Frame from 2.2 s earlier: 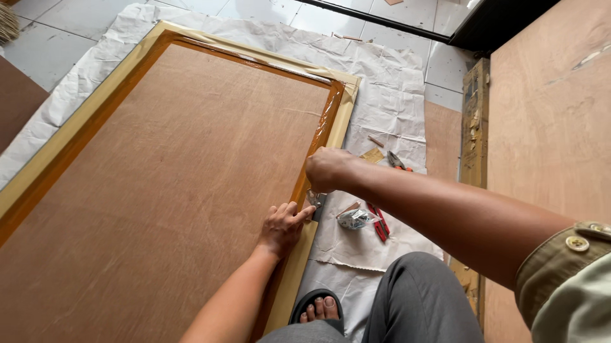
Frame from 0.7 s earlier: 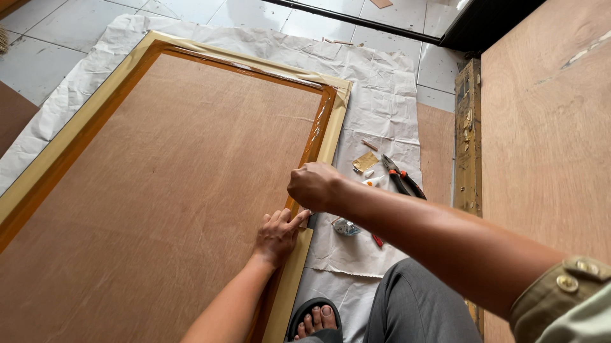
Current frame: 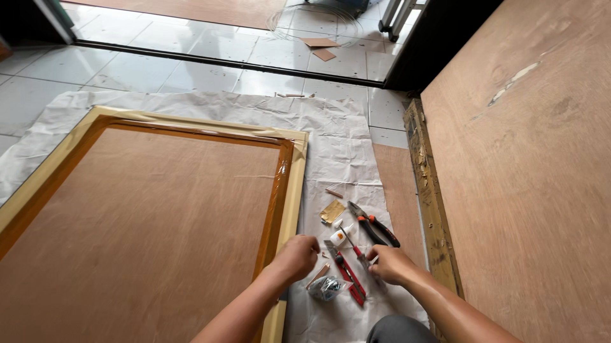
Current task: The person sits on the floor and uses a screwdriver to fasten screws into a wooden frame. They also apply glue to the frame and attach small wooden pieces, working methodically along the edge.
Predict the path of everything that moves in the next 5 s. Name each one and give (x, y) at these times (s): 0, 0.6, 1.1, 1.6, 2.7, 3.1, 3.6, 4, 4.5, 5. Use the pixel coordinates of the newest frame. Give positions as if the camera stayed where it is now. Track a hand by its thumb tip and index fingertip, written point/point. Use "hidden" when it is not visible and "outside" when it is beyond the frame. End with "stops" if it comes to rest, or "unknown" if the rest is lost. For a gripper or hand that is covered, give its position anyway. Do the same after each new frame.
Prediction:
screwdriver with red and clear handle: (361, 255) (377, 265) stops
piece of brown tape: (332, 212) (340, 189) (349, 179) (353, 170) (338, 253) (336, 255) (336, 246) (332, 253) (328, 255) (321, 259)
left hand: (311, 251)/(318, 254) (337, 250)/(334, 227) (344, 239)/(337, 221) (336, 215)/(338, 215) (322, 236)/(319, 228) (327, 237)/(326, 234) (312, 241)/(314, 225) (326, 238)/(325, 238) (321, 242)/(323, 235) (316, 236)/(319, 240)
right hand: (370, 269)/(367, 261) (341, 209)/(343, 213) (359, 183)/(359, 190) (367, 176)/(364, 181) (328, 239)/(326, 237) (329, 238)/(327, 241) (335, 231)/(334, 229) (331, 236)/(332, 232) (325, 236)/(326, 226) (323, 243)/(323, 242)

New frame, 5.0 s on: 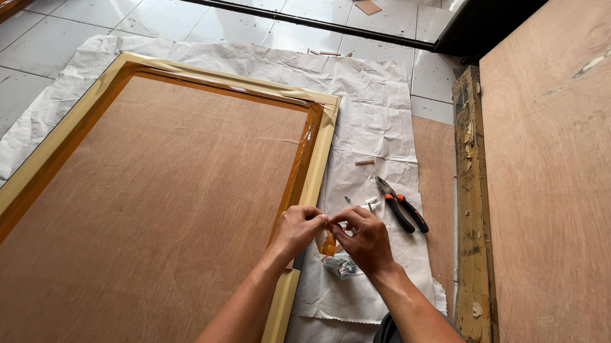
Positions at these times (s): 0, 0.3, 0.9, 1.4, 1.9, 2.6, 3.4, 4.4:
piece of brown tape: (327, 241) (327, 235) (334, 219) (340, 218) (334, 224) (338, 218) (335, 220) (333, 216)
left hand: (324, 217)/(328, 222) (329, 215)/(334, 214) (334, 212)/(337, 211) (339, 213)/(342, 216) (339, 208)/(343, 210) (339, 212)/(340, 216) (336, 214)/(337, 217) (330, 209)/(334, 212)
right hand: (331, 225)/(332, 224) (338, 220)/(339, 221) (337, 215)/(337, 215) (341, 213)/(339, 216) (340, 217)/(340, 217) stops

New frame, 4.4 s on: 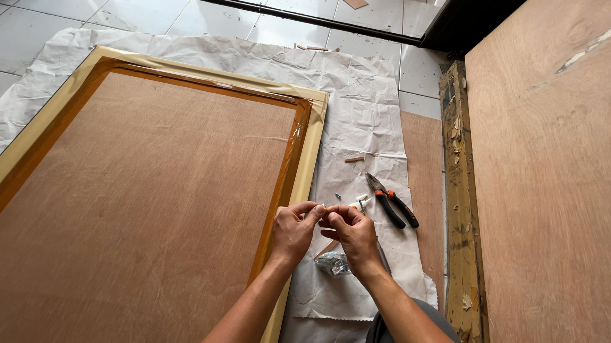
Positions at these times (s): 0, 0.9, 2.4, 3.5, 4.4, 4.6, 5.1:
screwdriver with red and clear handle: (381, 252) (381, 252) (381, 252) (381, 252) (369, 240) (331, 223) (321, 215)
piece of brown tape: (324, 214) (319, 214) (315, 213) (325, 218) (274, 213) (270, 218) (278, 224)
left hand: (320, 208)/(324, 210) (320, 211)/(323, 210) (315, 210)/(317, 210) (324, 211)/(327, 210) (261, 215)/(268, 210) (263, 211)/(271, 212) (268, 211)/(257, 196)
right hand: (328, 216)/(326, 213) (321, 212)/(321, 213) (318, 214)/(318, 211) (325, 219)/(325, 219) (364, 254)/(379, 242) (346, 224)/(350, 209) (333, 215)/(338, 211)

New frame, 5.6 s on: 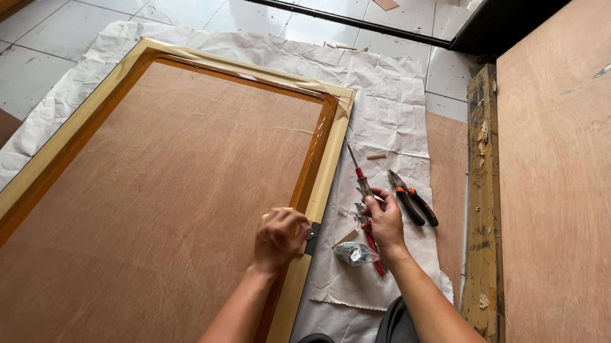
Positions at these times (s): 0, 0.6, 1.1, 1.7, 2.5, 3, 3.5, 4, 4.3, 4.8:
screwdriver with red and clear handle: (362, 179) (325, 213) (308, 225) hidden hidden hidden hidden hidden hidden hidden
left hand: (308, 227)/(307, 226) (310, 237)/(306, 228) (310, 237)/(305, 227) (310, 239)/(304, 218) (308, 245)/(303, 224) (306, 258)/(306, 236) (314, 261)/(305, 235) stops
right hand: (368, 197)/(370, 191) (342, 201)/(329, 206) (320, 216)/(325, 220) (305, 213)/(311, 222) (293, 212)/(296, 217) (284, 209)/(294, 220) (295, 217)/(301, 228) (301, 225)/(302, 232) (291, 216)/(295, 220) (287, 212)/(295, 221)

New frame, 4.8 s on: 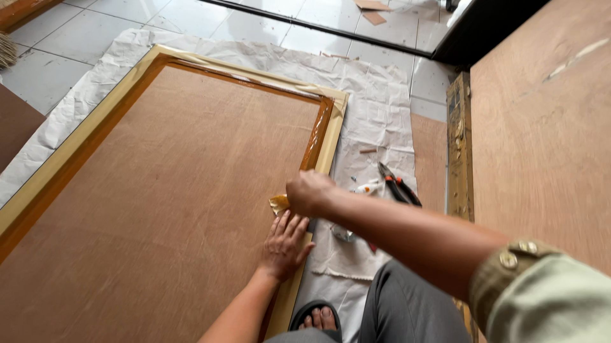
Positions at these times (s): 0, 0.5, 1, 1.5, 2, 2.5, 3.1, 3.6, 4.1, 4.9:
left hand: (315, 244)/(308, 219) (313, 243)/(308, 220) (313, 245)/(308, 219) (314, 244)/(308, 220) (312, 216)/(309, 210) (310, 216)/(309, 211) (311, 217)/(311, 211) (310, 216)/(311, 212) stops
right hand: (292, 197)/(299, 205) (303, 197)/(307, 206) (297, 199)/(302, 207) (299, 202)/(303, 210) (302, 157)/(308, 164) (318, 180)/(312, 196) (327, 173)/(320, 184) (323, 172)/(318, 185) (303, 191)/(303, 190) (303, 177)/(295, 201)

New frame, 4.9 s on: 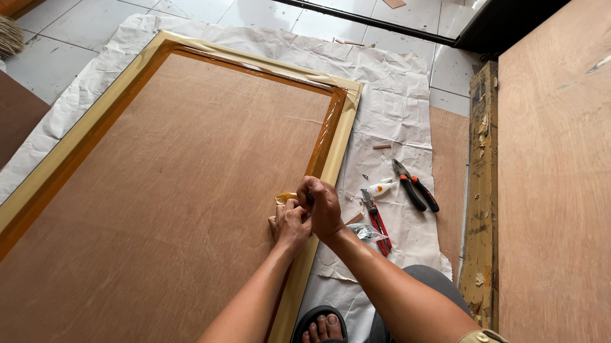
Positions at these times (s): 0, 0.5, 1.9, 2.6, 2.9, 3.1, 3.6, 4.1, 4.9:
screwdriver with red and clear handle: (309, 198) (320, 190) (315, 183) (314, 186) (341, 178) (347, 180) (334, 204) (325, 209) (323, 188)
right hand: (309, 177)/(299, 202) (328, 161)/(315, 171) (328, 154)/(310, 160) (322, 160)/(309, 166) (374, 140)/(349, 141) (377, 145)/(356, 148) (346, 172)/(335, 182) (337, 185)/(321, 203) (336, 163)/(315, 185)

